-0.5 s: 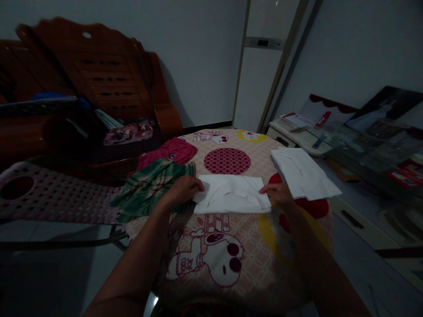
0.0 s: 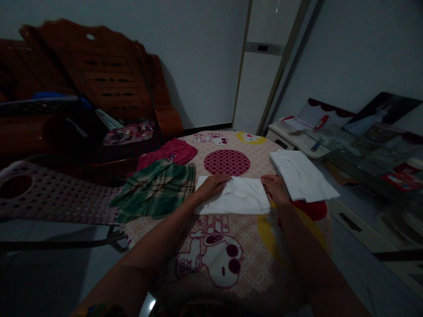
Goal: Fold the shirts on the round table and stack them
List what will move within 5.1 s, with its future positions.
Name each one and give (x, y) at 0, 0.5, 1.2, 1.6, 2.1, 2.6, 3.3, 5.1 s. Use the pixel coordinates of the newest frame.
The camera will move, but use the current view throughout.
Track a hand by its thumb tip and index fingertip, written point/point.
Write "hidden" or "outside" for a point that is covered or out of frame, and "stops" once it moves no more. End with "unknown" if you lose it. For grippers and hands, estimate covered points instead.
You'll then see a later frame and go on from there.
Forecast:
white T-shirt: (235, 195) (235, 195) (232, 197) (231, 194) (231, 194) (237, 196) (307, 168) (297, 171)
green plaid shirt: (156, 188) (156, 188) (156, 188) (156, 188) (156, 188) (156, 188) (156, 188) (190, 185)
left hand: (224, 184)/(232, 179) (228, 188)/(235, 182) (231, 199)/(239, 189) (215, 177)/(219, 170) (206, 182)/(207, 177) (209, 180)/(205, 181) (283, 132)/(285, 131) (241, 173)/(242, 173)
right hand: (261, 180)/(260, 179) (262, 180)/(257, 179) (240, 195)/(236, 182) (254, 183)/(250, 176) (253, 185)/(257, 181) (261, 184)/(262, 173) (329, 182)/(337, 178) (232, 186)/(232, 177)

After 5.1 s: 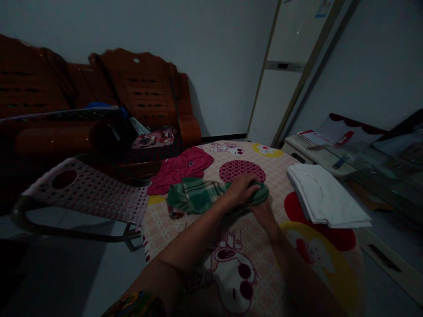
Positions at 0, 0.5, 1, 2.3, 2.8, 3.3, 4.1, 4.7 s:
green plaid shirt: (210, 195) (257, 200) (256, 195) (251, 193) (249, 196) (275, 198) (287, 196) (281, 193)
left hand: (258, 187)/(259, 187) (232, 186)/(233, 185) (234, 168)/(227, 174) (232, 161)/(228, 164) (240, 174)/(239, 177) (256, 199)/(260, 184) (245, 184)/(246, 176) (233, 172)/(236, 175)
right hand: (247, 199)/(247, 189) (288, 191)/(286, 190) (285, 192)/(283, 189) (281, 187)/(276, 192) (262, 192)/(266, 184) (297, 184)/(289, 183) (344, 184)/(324, 183) (343, 183)/(326, 179)

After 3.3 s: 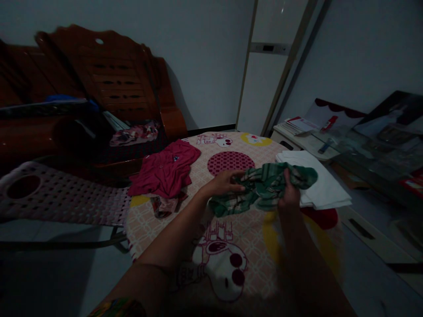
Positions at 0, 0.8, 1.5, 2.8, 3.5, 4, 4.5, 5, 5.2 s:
green plaid shirt: (260, 187) (270, 184) (265, 181) (244, 185) (260, 170) (270, 153) (248, 170) (222, 145) (241, 168)
left hand: (245, 189)/(248, 174) (234, 175)/(235, 167) (220, 164)/(224, 166) (209, 168)/(214, 164) (214, 145)/(223, 139) (220, 115)/(226, 106) unknown
right hand: (284, 170)/(276, 170) (327, 167)/(309, 167) (327, 166)/(311, 163) (261, 195)/(266, 186) (305, 155)/(326, 153) (340, 126)/(375, 120) (272, 155)/(279, 150) (240, 154)/(237, 153) (256, 167)/(256, 168)

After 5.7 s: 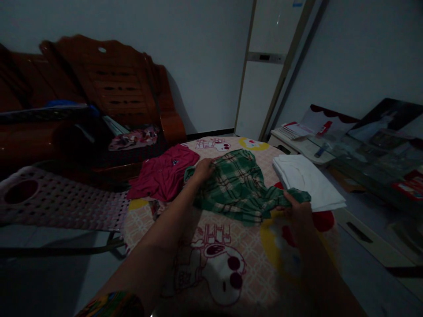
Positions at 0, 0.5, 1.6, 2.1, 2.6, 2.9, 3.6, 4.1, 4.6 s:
green plaid shirt: (235, 186) (235, 186) (231, 188) (232, 184) (241, 180) (240, 178) (239, 179) (233, 192) (232, 195)
left hand: (213, 168)/(215, 161) (200, 171)/(201, 166) (191, 170)/(199, 169) (194, 155)/(195, 158) (213, 151)/(213, 144) (199, 165)/(194, 165) (191, 160)/(191, 160) unknown
right hand: (283, 192)/(286, 197) (319, 199)/(325, 195) unknown

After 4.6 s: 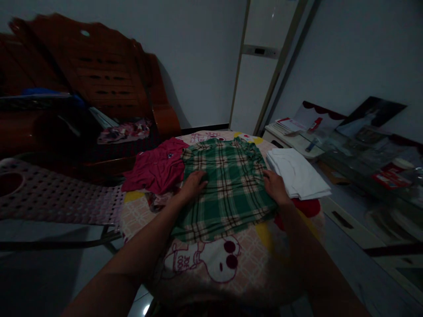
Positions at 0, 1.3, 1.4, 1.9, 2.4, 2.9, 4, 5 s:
green plaid shirt: (227, 188) (230, 187) (229, 186) (228, 183) (228, 182) (228, 182) (232, 188) (237, 188)
left hand: (206, 182)/(208, 175) (205, 184)/(208, 178) (205, 184)/(208, 179) (234, 227)/(236, 225) (234, 225)/(235, 224) (238, 228)/(236, 230) (234, 234)/(238, 236) (189, 188)/(191, 182)
right hand: (263, 179)/(258, 174) (266, 192)/(264, 192) (244, 207)/(244, 210) (256, 220)/(253, 219) (257, 217)/(254, 220) (261, 220)/(257, 222) (255, 235)/(256, 239) (199, 229)/(199, 231)

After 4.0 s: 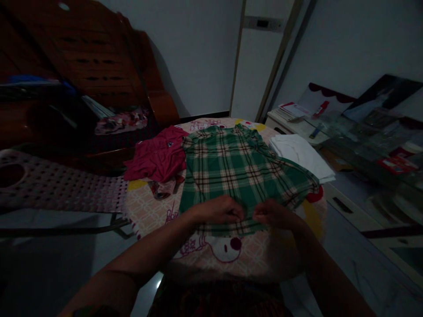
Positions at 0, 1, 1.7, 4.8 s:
green plaid shirt: (233, 174) (239, 174) (235, 177) (247, 179)
left hand: (237, 217)/(240, 219) (191, 175)/(192, 169) (189, 155)/(188, 147) (217, 135)/(217, 133)
right hand: (257, 218)/(258, 223) (202, 214)/(203, 216) (188, 229)/(186, 223) (241, 211)/(235, 210)

